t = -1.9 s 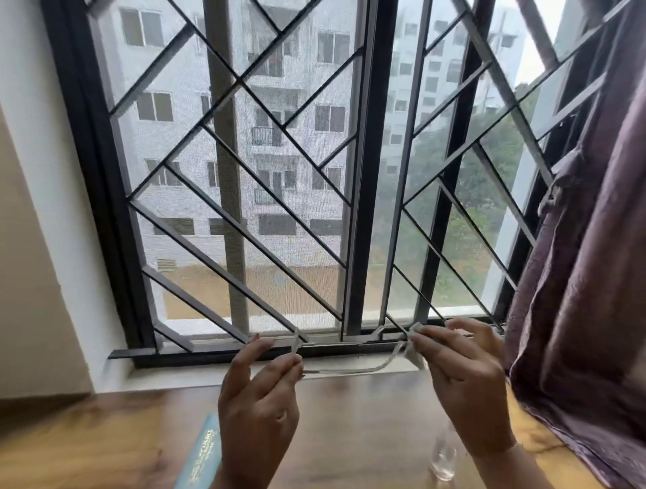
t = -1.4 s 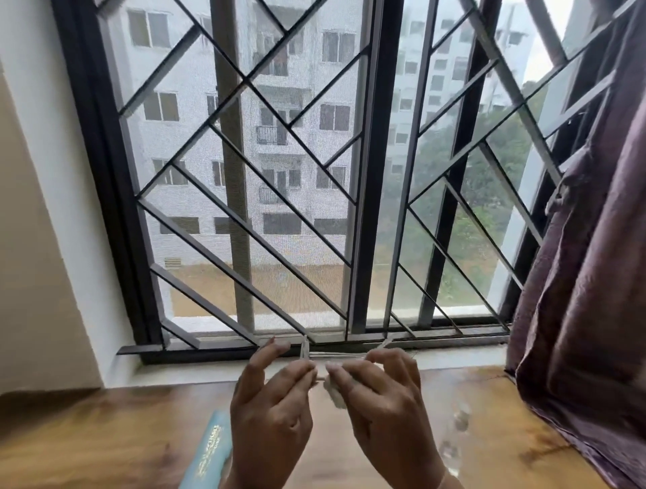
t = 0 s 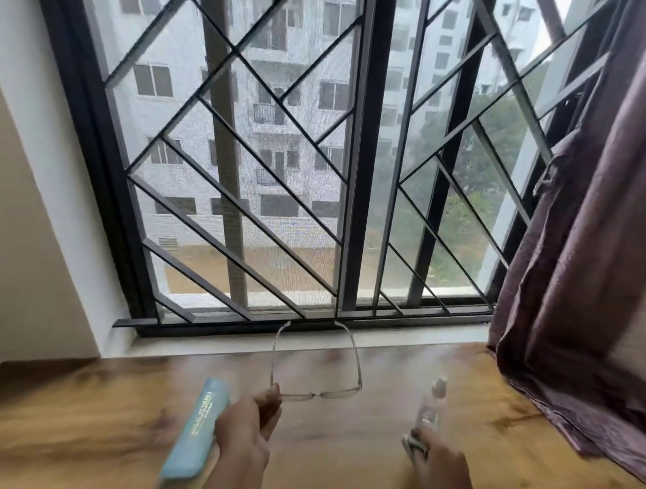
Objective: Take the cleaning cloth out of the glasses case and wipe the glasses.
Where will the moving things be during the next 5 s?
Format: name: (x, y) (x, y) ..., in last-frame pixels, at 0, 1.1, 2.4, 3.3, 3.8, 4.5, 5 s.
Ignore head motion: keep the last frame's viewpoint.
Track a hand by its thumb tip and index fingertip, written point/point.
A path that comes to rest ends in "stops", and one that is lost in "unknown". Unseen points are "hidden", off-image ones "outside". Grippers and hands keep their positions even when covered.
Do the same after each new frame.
clear-framed glasses: (317, 392) (316, 397) (317, 424) (320, 400) (320, 400) (320, 402) (317, 392)
pale green cleaning cloth: (412, 445) (396, 461) stops
left hand: (278, 399)/(277, 394) (283, 400)/(260, 392) (279, 408)/(279, 434) (277, 409)/(277, 393) (280, 407)/(278, 392) (276, 403)/(279, 382) (270, 404)/(291, 387)
right hand: (402, 468)/(409, 437) (374, 389)/(372, 378) (363, 412)/(354, 410) (362, 401)/(354, 394) (363, 404)/(355, 394) (364, 409)/(358, 386) (357, 380)/(356, 381)

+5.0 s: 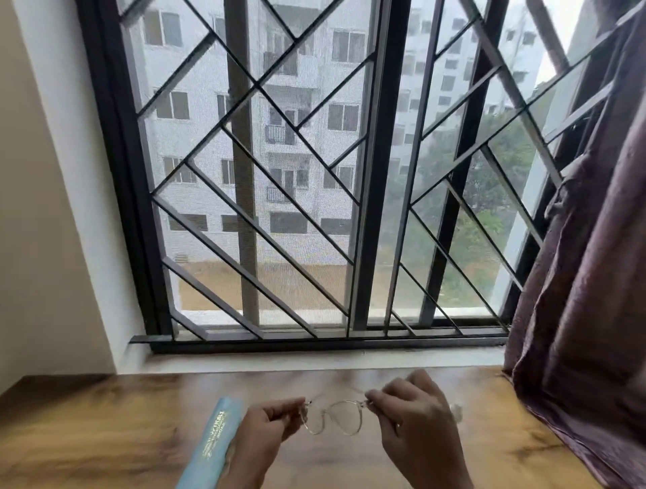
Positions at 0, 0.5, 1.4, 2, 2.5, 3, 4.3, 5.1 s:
clear-framed glasses: (331, 414) (341, 430) (349, 384) (343, 391) (342, 408) (341, 410) (338, 416) (345, 424)
left hand: (283, 426)/(304, 408) (360, 412)/(349, 378) (293, 378)/(296, 363) (299, 397)/(300, 381) (294, 404)/(303, 397) (295, 405)/(302, 398) (294, 398)/(306, 389) (311, 418)/(314, 421)
right hand: (372, 403)/(371, 403) (368, 412)/(367, 410) (386, 406)/(396, 374) (388, 406)/(384, 388) (392, 412)/(383, 391) (389, 405)/(385, 385) (382, 418)/(371, 412) (377, 428)/(372, 408)

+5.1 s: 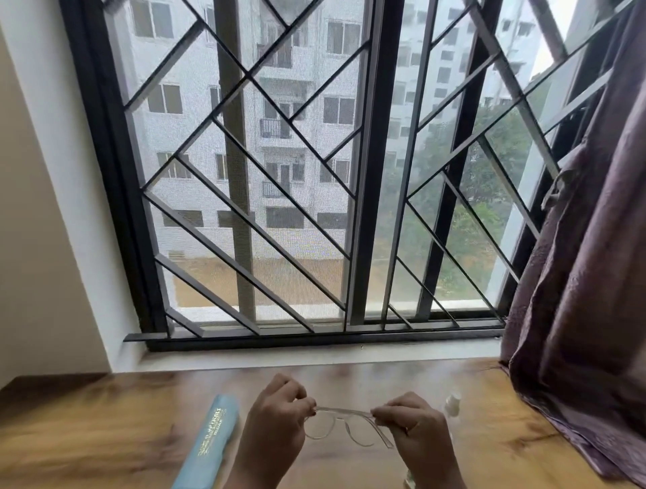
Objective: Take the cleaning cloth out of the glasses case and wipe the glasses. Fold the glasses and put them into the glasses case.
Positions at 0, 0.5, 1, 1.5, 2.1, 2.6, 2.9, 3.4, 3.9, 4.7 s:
clear-framed glasses: (342, 421) (354, 421) (325, 408) (330, 423) (331, 473) (332, 473) (330, 472) (318, 459) stops
light blue glasses case: (207, 444) (207, 444) (207, 444) (207, 444) (207, 444) (207, 444) (207, 444) (207, 444) (265, 408) (320, 414)
left hand: (308, 414)/(311, 417) (338, 407)/(333, 410) (328, 411)/(324, 399) (313, 447)/(298, 398) outside/(297, 445) (302, 479)/(295, 435) (299, 477)/(290, 433) (253, 472)/(187, 470) (260, 447)/(217, 420) (297, 447)/(277, 403)
right hand: (375, 423)/(369, 403) (377, 410)/(365, 409) (361, 424)/(353, 406) (375, 444)/(365, 429) (367, 482)/(360, 465) (372, 487)/(361, 470) (373, 488)/(362, 468) (256, 411)/(256, 385) (300, 424)/(285, 401) (358, 439)/(353, 398)

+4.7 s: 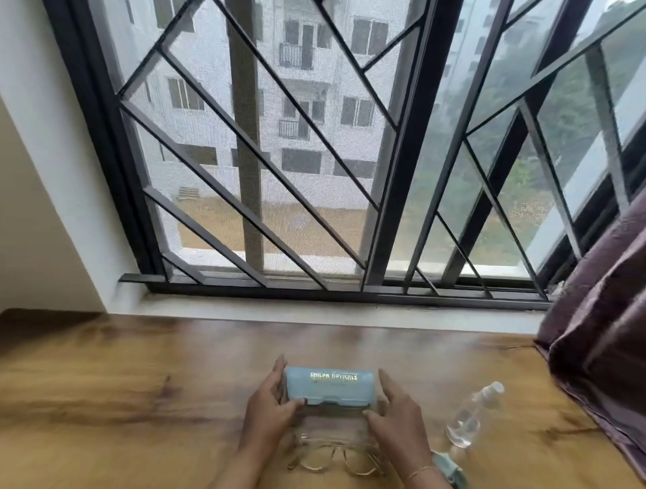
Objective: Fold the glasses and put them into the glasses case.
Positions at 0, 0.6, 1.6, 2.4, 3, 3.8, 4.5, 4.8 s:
clear-framed glasses: (338, 456) (338, 456) (338, 456) (343, 402) (339, 374) (334, 381) stops
left hand: (302, 412)/(282, 363) (303, 405)/(284, 348) (304, 402)/(301, 345) (302, 400)/(301, 343) (298, 400)/(301, 345) stops
right hand: (370, 414)/(368, 369) (353, 372)/(353, 356) (390, 451)/(372, 424) (389, 395)/(383, 386) (379, 378)/(373, 368) (374, 377)/(369, 369) (451, 460)/(453, 457) (444, 481)/(444, 468)

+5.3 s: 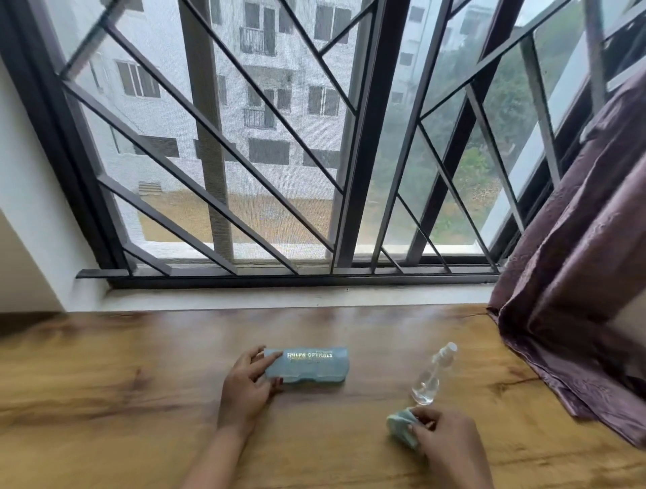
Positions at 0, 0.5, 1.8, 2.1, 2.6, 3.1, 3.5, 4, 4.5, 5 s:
pale green cleaning cloth: (405, 427) (349, 429) outside outside outside outside (327, 488) outside (324, 486) (321, 456)
left hand: (273, 382)/(282, 351) (354, 443)/(346, 409) (297, 414)/(295, 434) (289, 412)/(296, 422) (287, 436)/(298, 440) (284, 433)/(282, 439) (277, 395)/(280, 393) outside (279, 456)/(278, 459) (277, 425)/(280, 426)
right hand: (405, 427)/(401, 414) (347, 422)/(350, 400) outside/(370, 462) outside/(388, 474) outside (393, 460)/(387, 464) (379, 408)/(381, 405) outside (364, 463)/(370, 469) (364, 436)/(365, 439)

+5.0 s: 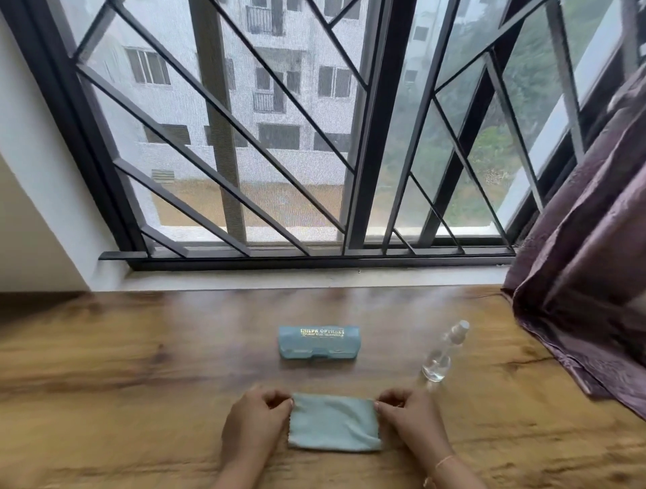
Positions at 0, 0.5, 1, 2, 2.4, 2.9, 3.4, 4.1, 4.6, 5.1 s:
pale green cleaning cloth: (334, 422) (333, 422) (312, 423) (350, 427) (360, 421) (360, 420) (360, 424) (360, 421) (366, 423) (360, 415)
left hand: (292, 397)/(294, 398) (300, 445)/(299, 420) (291, 460)/(292, 433) (314, 428)/(309, 442) (348, 424)/(350, 448) (311, 439)/(365, 463) (347, 422)/(347, 408) (341, 410)/(341, 413) (345, 405)/(345, 415) (345, 412)/(347, 404)
right hand: (375, 409)/(376, 411) (366, 450)/(368, 436) (320, 409)/(323, 407) (344, 386)/(335, 386) (385, 396)/(374, 402) (389, 402)/(382, 401) (375, 428)/(375, 421) (376, 424)/(381, 419) (381, 424)/(384, 422) (359, 430)/(354, 414)

